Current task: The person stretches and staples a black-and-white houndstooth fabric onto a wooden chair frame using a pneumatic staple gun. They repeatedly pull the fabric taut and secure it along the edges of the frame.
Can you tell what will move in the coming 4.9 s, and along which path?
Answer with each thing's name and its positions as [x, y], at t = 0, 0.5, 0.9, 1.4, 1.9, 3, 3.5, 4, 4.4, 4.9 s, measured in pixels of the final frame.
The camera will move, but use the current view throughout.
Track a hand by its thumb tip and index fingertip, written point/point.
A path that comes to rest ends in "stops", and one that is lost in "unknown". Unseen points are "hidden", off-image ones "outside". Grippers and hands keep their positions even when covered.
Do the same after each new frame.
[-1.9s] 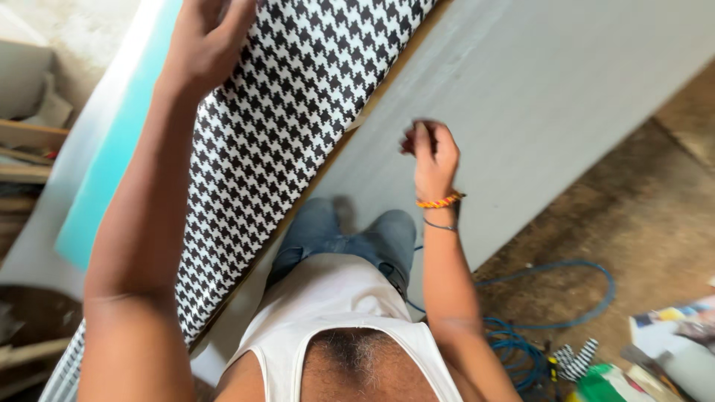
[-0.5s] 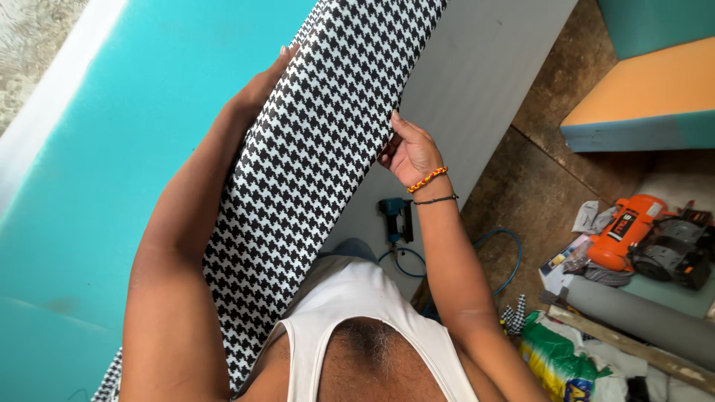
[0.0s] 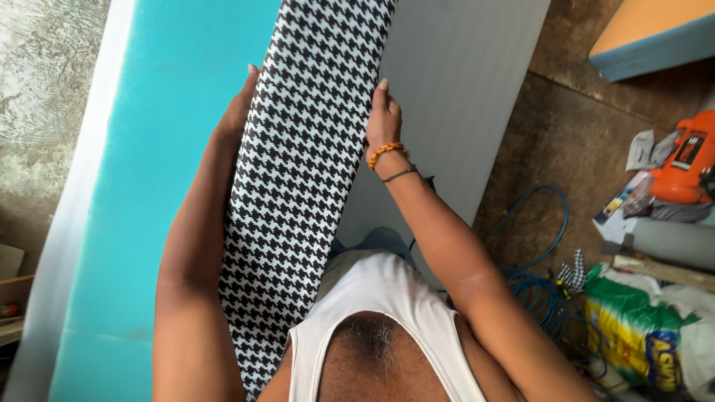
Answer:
blue pneumatic staple gun: [429, 182] [429, 182] [429, 182] [429, 182] [429, 182] [429, 182] [424, 196] [423, 188] [431, 142] [431, 131]
black-and-white houndstooth fabric: [299, 162] [298, 168] [297, 161] [290, 165] [277, 159] [264, 175] [293, 171] [295, 182] [298, 192] [289, 200]
left hand: [256, 70]/[268, 67] [251, 72]/[261, 70] [275, 6]/outside [324, 47]/outside [318, 31]/outside [318, 130]/[323, 84] [308, 150]/[307, 98] [314, 151]/[304, 98] [335, 135]/[327, 91] [323, 148]/[333, 90]
right hand: [385, 75]/[366, 91] [382, 88]/[368, 106] [375, 93]/[359, 97] [354, 99]/[337, 105] [341, 96]/[328, 106] [339, 151]/[335, 146] [399, 221]/[421, 214] [412, 208]/[417, 199] [394, 177]/[395, 152] [381, 174]/[377, 149]

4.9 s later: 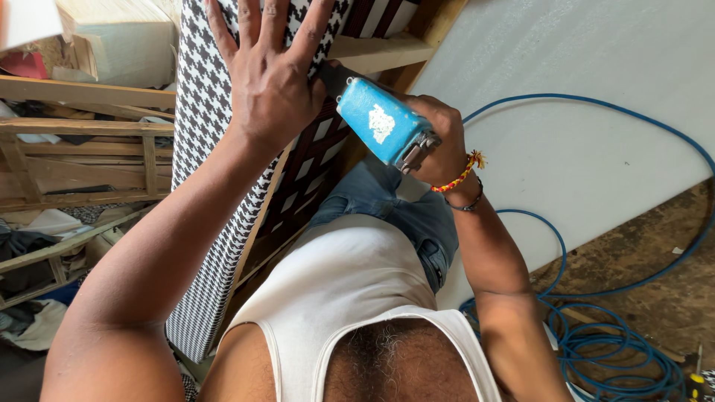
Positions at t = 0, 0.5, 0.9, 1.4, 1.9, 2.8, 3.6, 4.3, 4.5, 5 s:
blue pneumatic staple gun: [380, 121] [400, 114] [426, 87] [385, 123] [408, 119] [400, 33] [402, 103] [529, 182] stops
black-and-white houndstooth fabric: [218, 140] [217, 133] [215, 108] [228, 73] [241, 90] [236, 112] [246, 115] [244, 122] [242, 123] [273, 119]
left hand: [318, 74]/outside [329, 64]/outside [330, 58]/outside outside outside [304, 3]/outside [322, 33]/outside [233, 169]/[196, 128] [239, 174]/[202, 135] [273, 162]/[241, 121]
right hand: [377, 136]/[388, 98] [395, 133]/[406, 99] [416, 110]/[428, 110] [376, 143]/[387, 114] [393, 143]/[404, 127] [383, 66]/[395, 60] [399, 123]/[413, 93] [517, 194]/[530, 182] [518, 185]/[532, 180] [390, 109]/[387, 107]

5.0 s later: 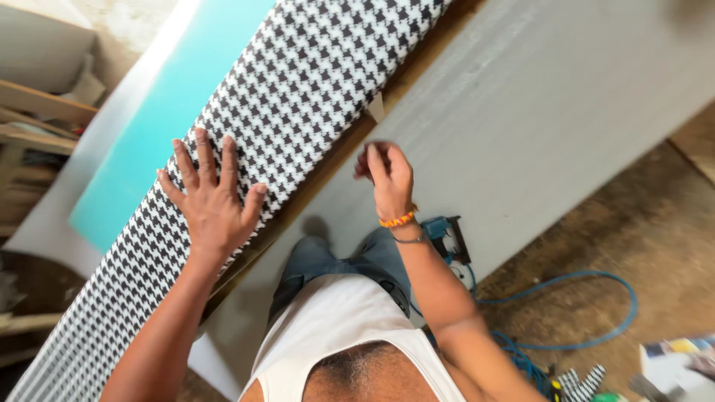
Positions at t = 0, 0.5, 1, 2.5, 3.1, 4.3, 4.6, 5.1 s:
black-and-white houndstooth fabric: [268, 140] [258, 189] [242, 196] [286, 151] [271, 179] [299, 180] [299, 150] [260, 154]
left hand: [262, 181]/[228, 135] [302, 211]/[287, 149] [311, 220]/[300, 159] unknown
right hand: [374, 152]/[369, 151] [404, 93]/[393, 94] [387, 82]/[371, 74] [414, 88]/[391, 101] [423, 89]/[401, 85] [421, 88]/[397, 88] [410, 94]/[391, 99] [372, 93]/[351, 99]

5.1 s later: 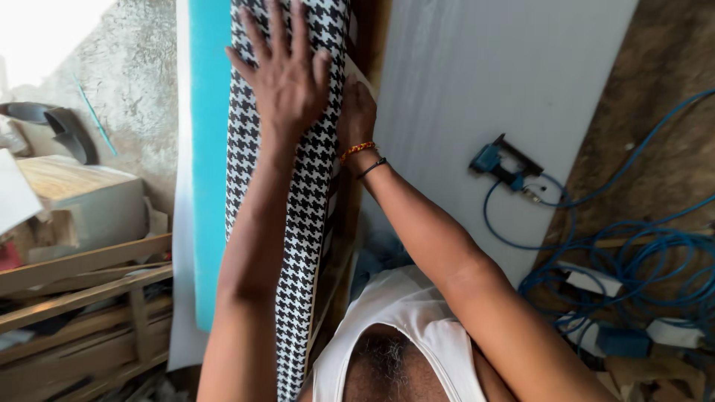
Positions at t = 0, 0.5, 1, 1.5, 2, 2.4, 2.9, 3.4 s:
blue pneumatic staple gun: [505, 163] [505, 163] [505, 163] [505, 163] [499, 162] [498, 167] [466, 116] [408, 78]
black-and-white houndstooth fabric: [296, 179] [283, 187] [277, 195] [256, 173] [258, 168] [266, 177] [263, 181] [259, 188]
left hand: [317, 58]/[291, 18] [293, 56]/[270, 7] [320, 98]/[310, 46] [315, 108]/[332, 69] [313, 120]/[334, 81] [313, 121]/[336, 79] [322, 121]/[341, 79] [332, 118]/[344, 90]
right hand: [352, 71]/[340, 90] [337, 82]/[324, 83] [333, 78]/[327, 97] [326, 75]/[324, 85] [487, 176]/[502, 166] [483, 183]/[505, 170] [463, 145]/[466, 133] [407, 112]/[404, 89]

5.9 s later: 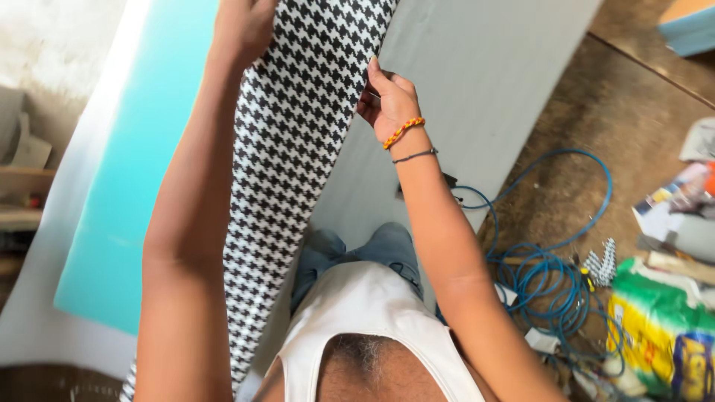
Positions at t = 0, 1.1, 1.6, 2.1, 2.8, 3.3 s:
left hand: outside outside outside outside outside [377, 68]/[387, 32]
right hand: [372, 58]/[369, 73] [390, 49]/[388, 55] [396, 49]/[380, 53] [395, 52]/[380, 82] [390, 68]/[378, 65] [388, 61]/[363, 72]

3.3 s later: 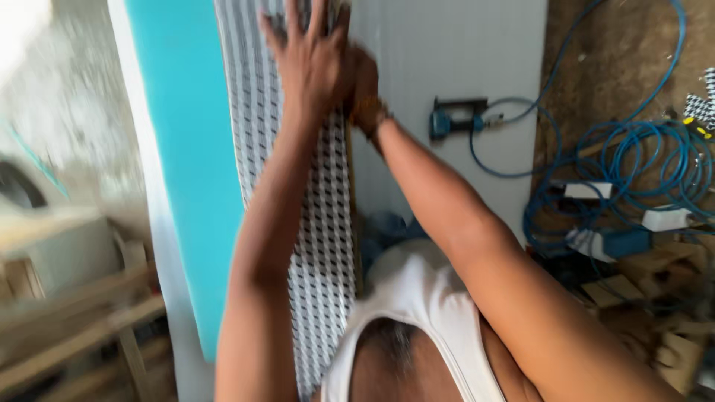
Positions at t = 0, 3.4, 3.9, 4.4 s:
blue pneumatic staple gun: [457, 118] [398, 66] [442, 156] [441, 154]
black-and-white houndstooth fabric: [307, 179] hidden [282, 163] [275, 176]
right hand: [351, 26]/[334, 51] [407, 98]/[409, 78] [447, 170]/[440, 161] [345, 117]/[344, 117]

